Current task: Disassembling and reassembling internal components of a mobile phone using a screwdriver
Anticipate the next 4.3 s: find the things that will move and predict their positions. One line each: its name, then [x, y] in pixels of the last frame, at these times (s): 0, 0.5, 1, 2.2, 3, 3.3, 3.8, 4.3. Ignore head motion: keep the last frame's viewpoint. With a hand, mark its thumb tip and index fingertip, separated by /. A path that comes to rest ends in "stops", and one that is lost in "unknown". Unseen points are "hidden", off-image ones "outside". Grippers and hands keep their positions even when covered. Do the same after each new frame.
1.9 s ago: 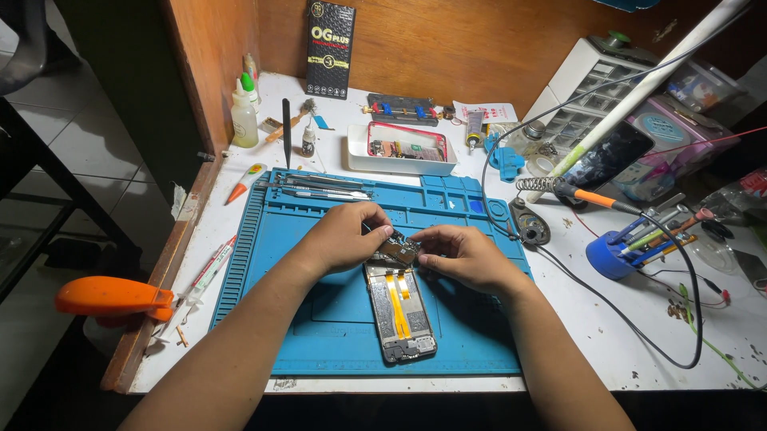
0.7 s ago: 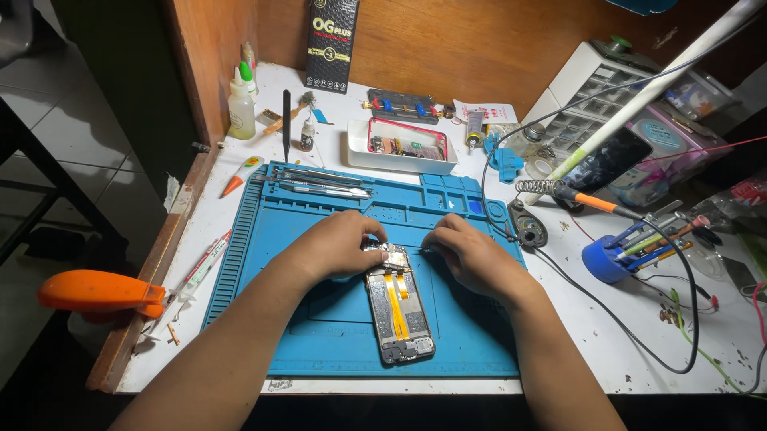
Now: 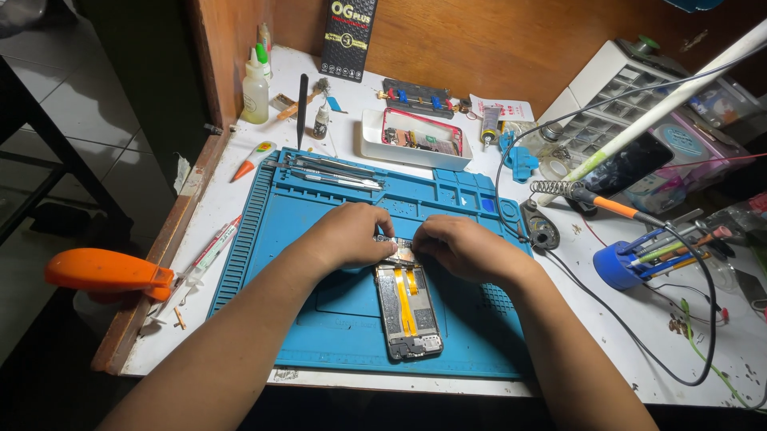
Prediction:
right hand: [425, 247]/[415, 250] [420, 243]/[411, 250] [419, 245]/[413, 253] [419, 244]/[414, 254] [419, 248]/[412, 257] [418, 245]/[414, 253] [422, 259]/[425, 259] [420, 263]/[425, 263]

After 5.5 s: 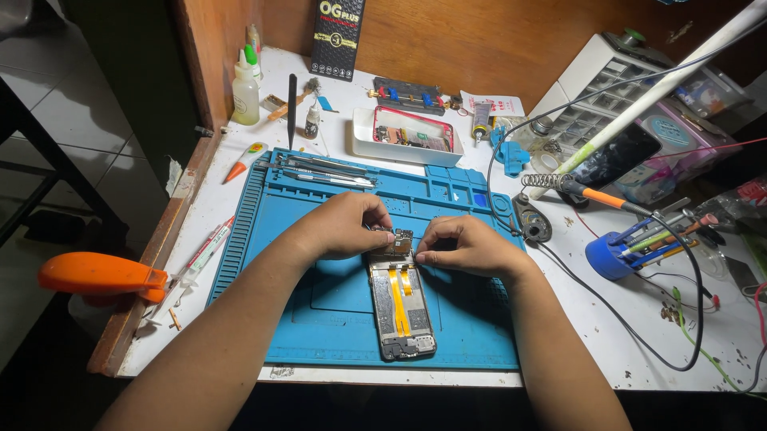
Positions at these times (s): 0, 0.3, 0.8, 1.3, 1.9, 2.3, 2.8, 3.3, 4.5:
small phone motherboard: [394, 243] [393, 218] [394, 214] [393, 214] [392, 214] [392, 215] [391, 215] [392, 216] [390, 201]
left hand: [388, 236]/[390, 227] [385, 216]/[387, 208] [385, 212]/[386, 204] [385, 212]/[386, 204] [385, 213]/[386, 205] [384, 215]/[386, 206] [383, 215]/[385, 207] [383, 215]/[385, 207] [383, 207]/[383, 201]
right hand: [416, 259]/[417, 257] [421, 248]/[416, 243] [418, 249]/[410, 245] [420, 254]/[412, 251] [431, 256]/[418, 252] [431, 258]/[420, 254] [427, 256]/[420, 251] [431, 256]/[418, 250] [445, 264]/[427, 253]

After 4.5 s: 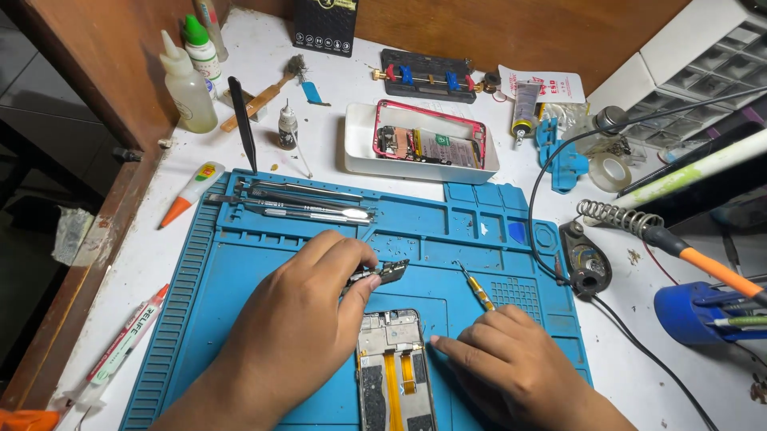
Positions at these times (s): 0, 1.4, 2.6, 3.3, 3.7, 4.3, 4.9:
small phone motherboard: [382, 273] [401, 286] [425, 303] [430, 339] [430, 328] [438, 294] [438, 303]
left hand: [372, 281]/[372, 272] [392, 290]/[390, 273] [407, 301]/[403, 278] [414, 339]/[441, 340] [431, 347]/[432, 325] [416, 308]/[408, 299] [416, 315]/[409, 305]
right hand: [460, 362]/[435, 337] [493, 341]/[476, 312] [447, 324]/[439, 297] [450, 333]/[418, 294] [447, 331]/[434, 308] [460, 305]/[470, 297] [466, 306]/[460, 295]

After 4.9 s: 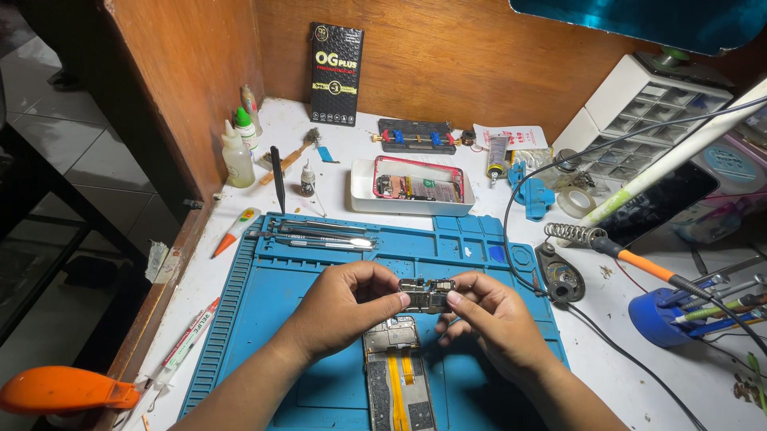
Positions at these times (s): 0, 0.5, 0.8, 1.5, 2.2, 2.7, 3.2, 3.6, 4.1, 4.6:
small phone motherboard: [427, 296] [427, 304] [428, 305] [435, 304] [437, 298] [438, 292] [442, 296] [432, 334] [427, 314] [440, 176]
left hand: [408, 301]/[403, 295] [409, 303]/[408, 299] [409, 303]/[407, 298] [414, 306]/[409, 303] [413, 300]/[412, 297] [410, 297]/[415, 298] [418, 309]/[422, 287] [422, 333]/[437, 314] [426, 325]/[415, 317] [383, 266]/[372, 230]
right hand: [449, 299]/[446, 293] [449, 300]/[442, 295] [447, 310]/[442, 302] [439, 323]/[434, 313] [444, 323]/[436, 307] [454, 298]/[442, 301] [457, 297]/[443, 299] [433, 331]/[431, 349] [437, 320]/[430, 304] [456, 176]/[456, 177]

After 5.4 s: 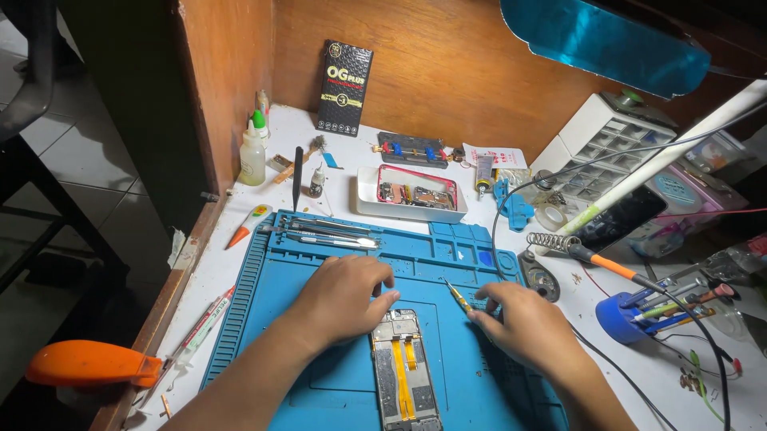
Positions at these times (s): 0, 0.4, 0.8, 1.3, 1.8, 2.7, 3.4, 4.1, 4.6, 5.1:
opened phone frame with orange ribbon cables: [403, 374] [404, 378] [404, 377] [404, 376] [403, 373] [421, 361] [406, 339] stops
gold precision screwdriver: [465, 305] [489, 313] [549, 325] [533, 378] outside outside [499, 383] [456, 389] [451, 386] [443, 378]
left hand: [398, 295]/[387, 293] [383, 340]/[376, 313] [382, 321]/[379, 315] [383, 319]/[379, 312] [382, 314]/[379, 316] [417, 308]/[417, 296] [391, 291]/[389, 270] [394, 306]/[390, 276] stops
right hand: [473, 315]/[477, 301] [493, 319]/[486, 298] [556, 326]/[547, 317] [556, 349]/[534, 355] outside/[426, 406] outside/[432, 405] [506, 360]/[494, 355] [458, 376]/[456, 373] [458, 370]/[455, 371] [455, 356]/[454, 359]

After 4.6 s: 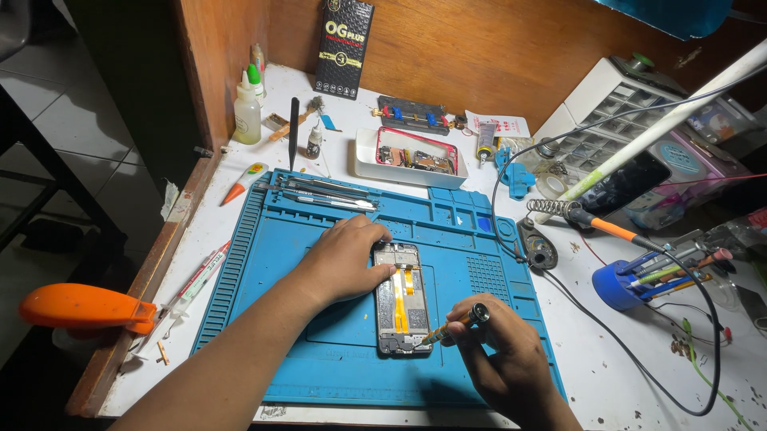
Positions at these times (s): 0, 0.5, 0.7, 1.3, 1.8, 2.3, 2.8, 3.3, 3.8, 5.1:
gold precision screwdriver: [451, 327] [447, 321] [446, 322] [445, 326] [430, 337] [425, 339] [429, 340] [437, 335] [438, 341] hidden
left hand: [393, 271]/[389, 241] [392, 273]/[391, 243] [392, 273]/[392, 243] [393, 275]/[392, 245] [393, 276]/[393, 247] [395, 277]/[393, 247] [394, 277]/[394, 246] [393, 278]/[395, 247] [394, 278]/[394, 248] [393, 285]/[398, 254]
right hand: [456, 326]/[453, 327] [454, 313]/[452, 317] [450, 312]/[451, 318] [443, 328]/[457, 308] [432, 340]/[467, 328] [435, 333]/[456, 334] [447, 333]/[465, 335] [440, 345]/[452, 331] [444, 348]/[460, 338] [451, 341]/[460, 342]

